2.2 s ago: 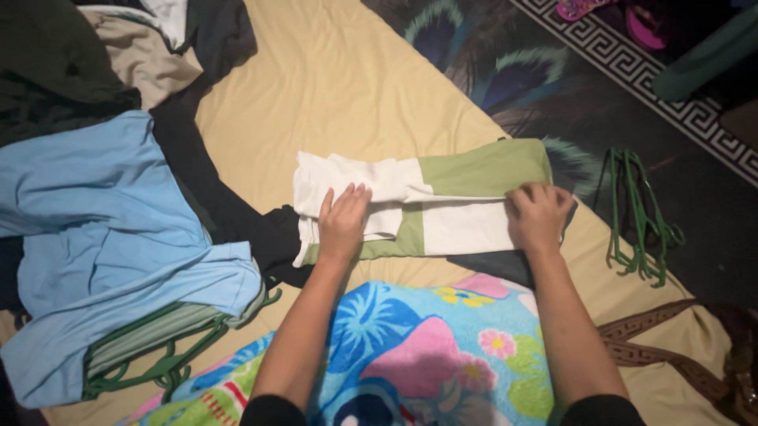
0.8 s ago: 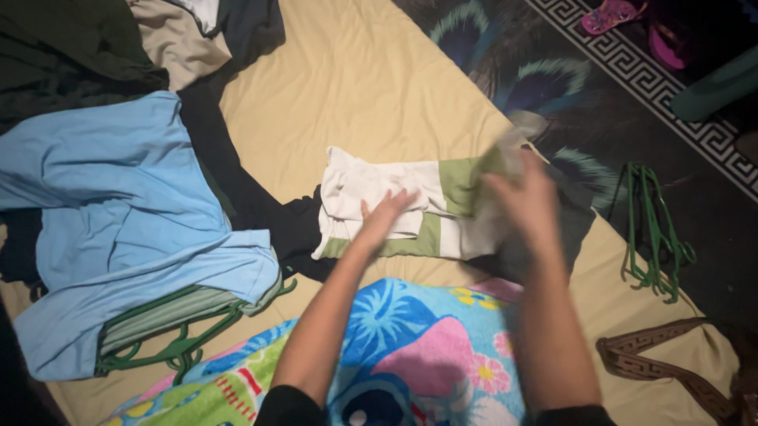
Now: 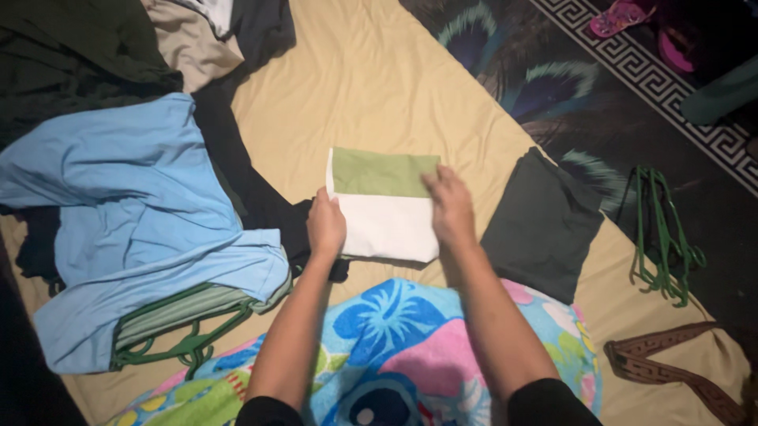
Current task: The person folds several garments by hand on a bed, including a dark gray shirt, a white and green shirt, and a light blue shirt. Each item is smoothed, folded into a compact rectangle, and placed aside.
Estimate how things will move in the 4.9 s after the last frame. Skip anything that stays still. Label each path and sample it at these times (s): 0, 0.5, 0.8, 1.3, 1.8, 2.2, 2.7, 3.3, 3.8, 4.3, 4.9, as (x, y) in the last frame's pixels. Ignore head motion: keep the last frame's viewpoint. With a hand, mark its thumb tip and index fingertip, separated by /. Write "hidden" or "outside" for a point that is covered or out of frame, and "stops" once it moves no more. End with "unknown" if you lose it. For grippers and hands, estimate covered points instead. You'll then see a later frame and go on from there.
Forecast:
white and green shirt: (384, 204) (381, 200) (383, 209) (389, 208) (385, 213) (391, 218) (407, 146) (410, 189) (418, 199) (423, 201) (417, 198)
left hand: (333, 198)/(328, 188) (344, 198)/(337, 178) (384, 223)/(372, 189) (384, 215)/(363, 182) (354, 164)/(350, 164) (382, 205)/(381, 180) (359, 139)/(363, 119) (373, 224)/(368, 224) (380, 172)/(373, 183) (386, 154)/(375, 153) (395, 189)/(390, 184)
right hand: (433, 195)/(427, 175) (410, 195)/(431, 163) (418, 162)/(423, 161) (424, 159)/(431, 153) (420, 258)/(420, 250) (438, 214)/(448, 204) (434, 161)/(429, 144) (442, 214)/(453, 206) (460, 226)/(469, 226) (454, 225)/(463, 221) (448, 205)/(455, 191)

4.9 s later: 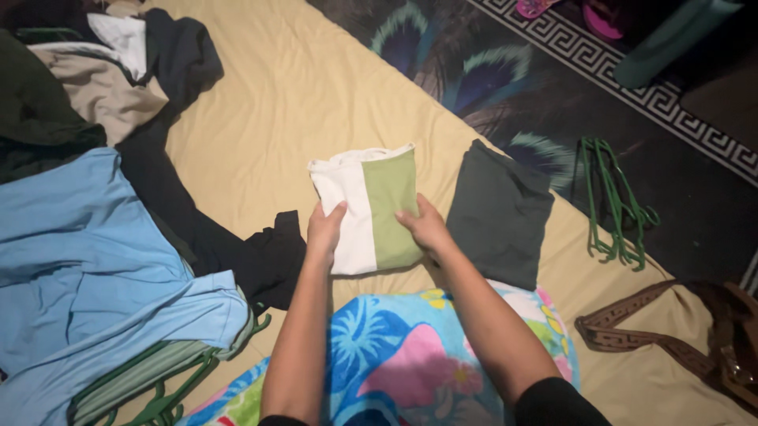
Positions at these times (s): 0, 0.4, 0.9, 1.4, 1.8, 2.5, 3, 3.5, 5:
white and green shirt: (368, 211) (519, 189) (513, 209) (578, 242) (565, 241) stops
dark gray folded shirt: (500, 213) (500, 213) (498, 273) (515, 288) (487, 265) stops
light blue shirt: (83, 278) (83, 278) (83, 278) (83, 278) (83, 278) (7, 284) (226, 282) (315, 319) (330, 300)
single green plastic hanger: hidden hidden hidden hidden hidden (127, 386) (295, 272) (493, 235) hidden
bunch of green hangers: (615, 201) (615, 201) (615, 201) (615, 201) (615, 201) (615, 201) (615, 201) (615, 201) (655, 190)
left hand: (347, 204)/(343, 198) (467, 181)/(444, 161) (462, 234)/(438, 227) (506, 251)/(492, 231) (359, 274)/(361, 251) (65, 386)/outside (167, 308)/(169, 294) (415, 354)/(399, 314) (415, 296)/(413, 276)
right hand: (401, 211)/(407, 196) (541, 219)/(551, 202) (530, 220)/(526, 214) (575, 272)/(606, 254) (575, 262)/(633, 263) (187, 329)/(178, 325) (382, 279)/(376, 268) (468, 244)/(469, 236) (688, 222)/(683, 226)

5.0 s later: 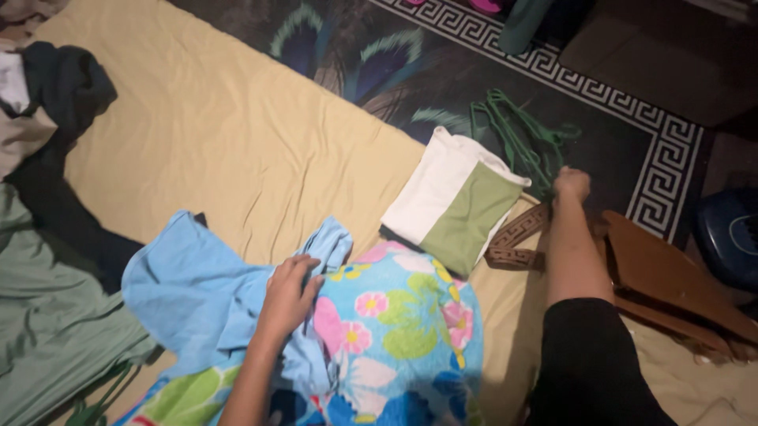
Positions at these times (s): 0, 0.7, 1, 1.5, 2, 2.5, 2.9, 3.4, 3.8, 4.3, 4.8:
light blue shirt: (231, 302) (233, 297) (240, 294) (251, 305) (259, 288) (251, 299) (217, 345) (311, 311) (284, 343) (258, 349) (303, 341)
bunch of green hangers: (523, 140) (479, 132) (527, 114) (443, 130) stops
left hand: (320, 281)/(316, 262) (341, 265)/(337, 250) (323, 262)/(319, 247) (143, 275)/(102, 263) (195, 324)/(174, 316) (182, 345)/(178, 337) (39, 358)/(58, 343) (236, 310)/(231, 291) (268, 343)/(244, 302) (170, 332)/(166, 310) (271, 369)/(259, 341)
right hand: (564, 163)/(562, 167) (512, 180)/(515, 186) (563, 157)/(572, 154) (537, 144)/(537, 142) (202, 301)/(218, 300) (217, 322)/(220, 327) (292, 323)/(288, 297) (359, 282)/(325, 275) (305, 318)/(294, 291) (301, 354)/(283, 317) (308, 280)/(283, 286)

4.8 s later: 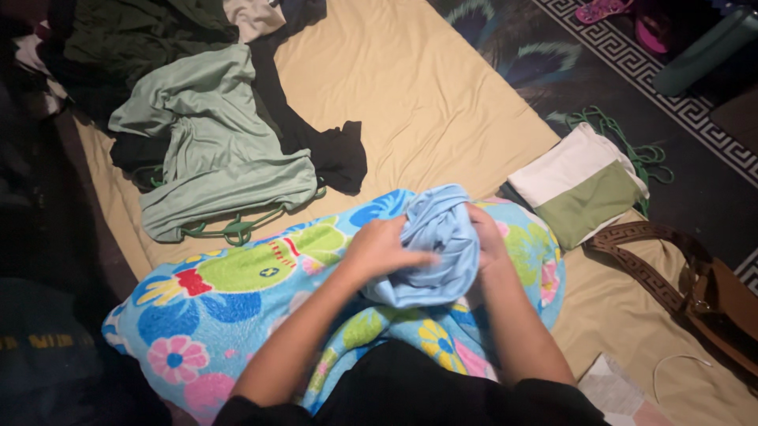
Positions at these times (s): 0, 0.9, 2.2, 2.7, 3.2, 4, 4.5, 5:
light blue shirt: (432, 246) (385, 242) (376, 206) (381, 216) (401, 208) (366, 209) (374, 227) (371, 222)
left hand: (415, 246)/(407, 228) (369, 203)/(384, 210) (287, 255)/(292, 244) (364, 232)/(371, 221) (357, 178)/(357, 170) (342, 188)/(332, 184) (358, 239)/(351, 238) (305, 207)/(307, 216)
right hand: (457, 203)/(436, 201) (402, 241)/(406, 225) (470, 162)/(471, 158) (439, 184)/(448, 180) (486, 168)/(489, 159) (433, 183)/(429, 182) (419, 195)/(429, 193) (430, 196)/(430, 196)

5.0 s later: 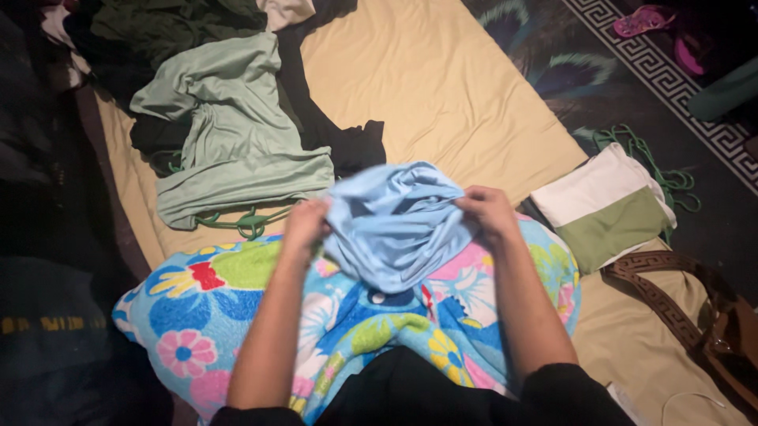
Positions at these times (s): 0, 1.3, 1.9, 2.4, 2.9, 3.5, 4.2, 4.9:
light blue shirt: (394, 225) (403, 219) (422, 219) (406, 224) (370, 218) (373, 239) (413, 267) (375, 238)
left hand: (329, 204)/(330, 213) (349, 192)/(347, 171) (386, 188)/(380, 192) (360, 177)/(365, 169) (230, 175)/(255, 170) (344, 284)/(320, 256) (459, 398)/(445, 376) (305, 225)/(295, 214)
right hand: (457, 204)/(458, 204) (482, 161)/(469, 163) (489, 172)/(474, 174) (485, 224)/(479, 205) (491, 193)/(472, 185) (418, 284)/(411, 259) (462, 253)/(464, 235) (442, 267)/(433, 242)

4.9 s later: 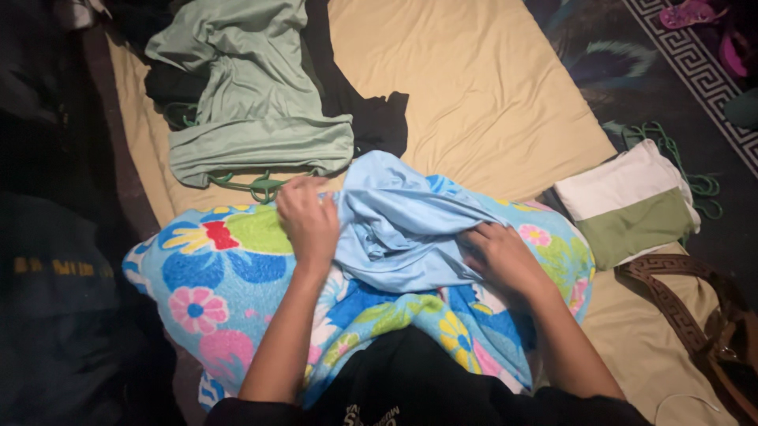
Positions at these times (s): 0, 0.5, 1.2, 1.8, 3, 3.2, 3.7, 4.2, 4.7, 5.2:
light blue shirt: (405, 225) (415, 227) (389, 183) (430, 205) (403, 138) (415, 181) (407, 165) (438, 156) (486, 40) (442, 148)
left hand: (335, 204)/(327, 193) (372, 232)/(363, 218) (266, 113)/(266, 105) (294, 153)/(310, 143) (260, 81)/(257, 66) (296, 119)/(303, 109) (278, 111)/(271, 87) (288, 102)/(296, 107) (307, 15)/outside (491, 86)/(491, 34)
right hand: (470, 262)/(464, 236) (465, 240)/(484, 215) (506, 258)/(526, 261) (544, 229)/(547, 216) (550, 197)/(552, 187) (532, 215)/(533, 210) (541, 189)/(547, 179) (571, 166)/(580, 156) (708, 3)/outside (513, 49)/(540, 9)

